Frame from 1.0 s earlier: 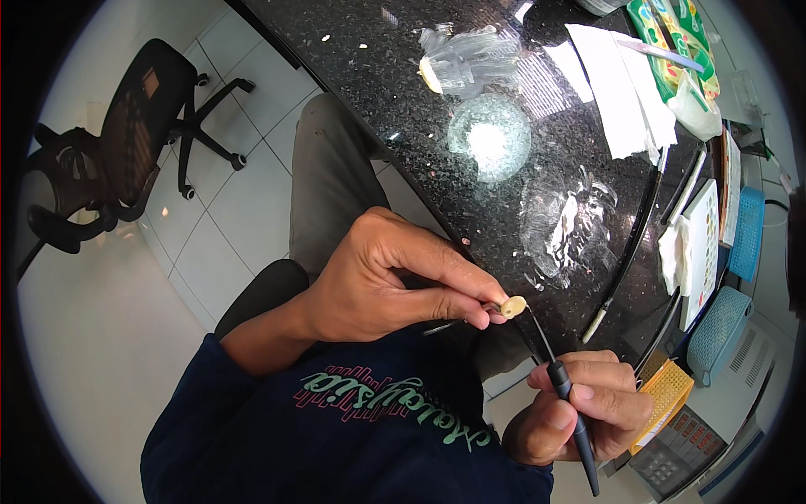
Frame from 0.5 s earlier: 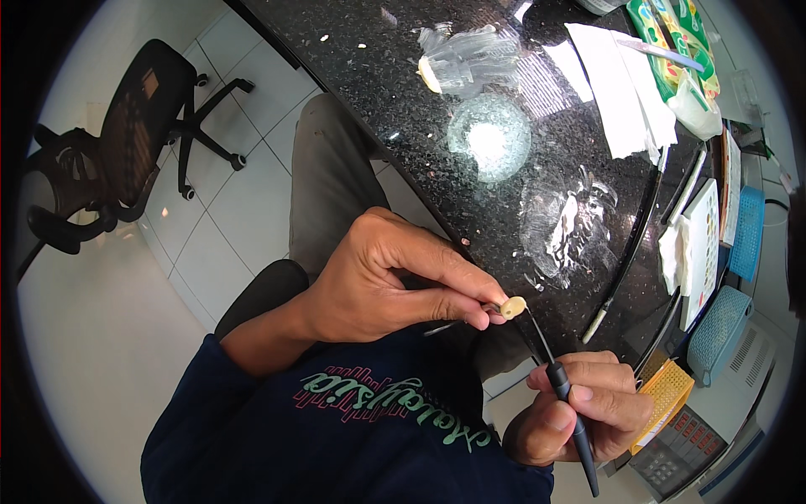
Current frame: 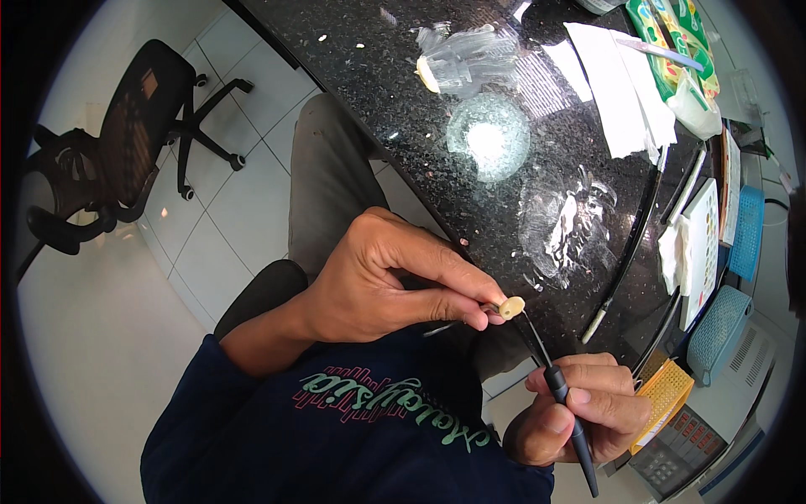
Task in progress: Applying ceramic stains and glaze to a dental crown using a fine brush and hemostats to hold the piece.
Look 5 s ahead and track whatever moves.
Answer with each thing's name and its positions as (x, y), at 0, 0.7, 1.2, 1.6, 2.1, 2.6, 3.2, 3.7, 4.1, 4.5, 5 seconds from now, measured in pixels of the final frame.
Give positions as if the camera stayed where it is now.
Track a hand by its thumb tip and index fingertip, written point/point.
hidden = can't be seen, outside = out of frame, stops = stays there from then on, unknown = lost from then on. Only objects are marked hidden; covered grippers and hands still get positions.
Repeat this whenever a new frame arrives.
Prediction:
right hand: (549, 412)/(582, 393) (547, 415)/(582, 394) (544, 414)/(580, 397) (539, 410)/(576, 394) (544, 414)/(577, 398) (543, 412)/(578, 399) (538, 411)/(574, 398) (540, 414)/(576, 401) (538, 411)/(574, 398) stops

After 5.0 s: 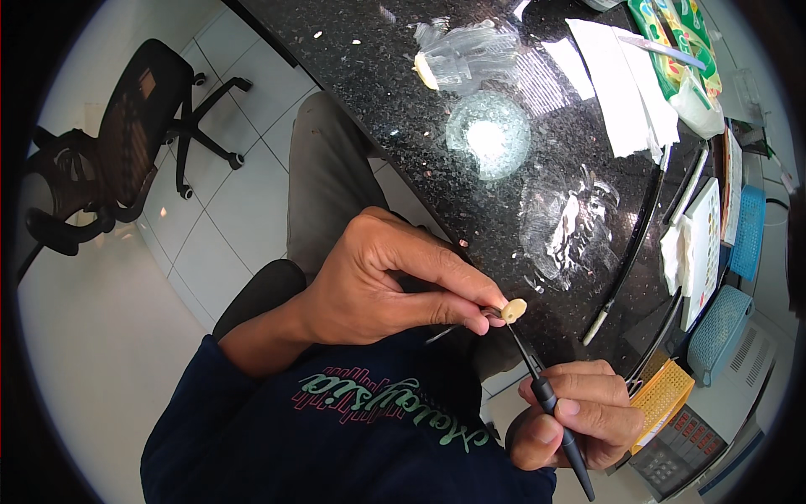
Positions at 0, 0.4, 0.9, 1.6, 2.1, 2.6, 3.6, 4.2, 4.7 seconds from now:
black fine-tipped brush: (548, 401) (597, 396) (562, 398) (560, 394) (559, 396) (556, 397) (553, 397) (551, 400) (548, 403)
right hand: (534, 414)/(572, 404) (576, 440)/(610, 399) (552, 405)/(580, 395) (549, 401)/(580, 394) (547, 403)/(578, 396) (544, 403)/(574, 397) (539, 405)/(572, 398) (536, 408)/(570, 401) (534, 412)/(569, 403)

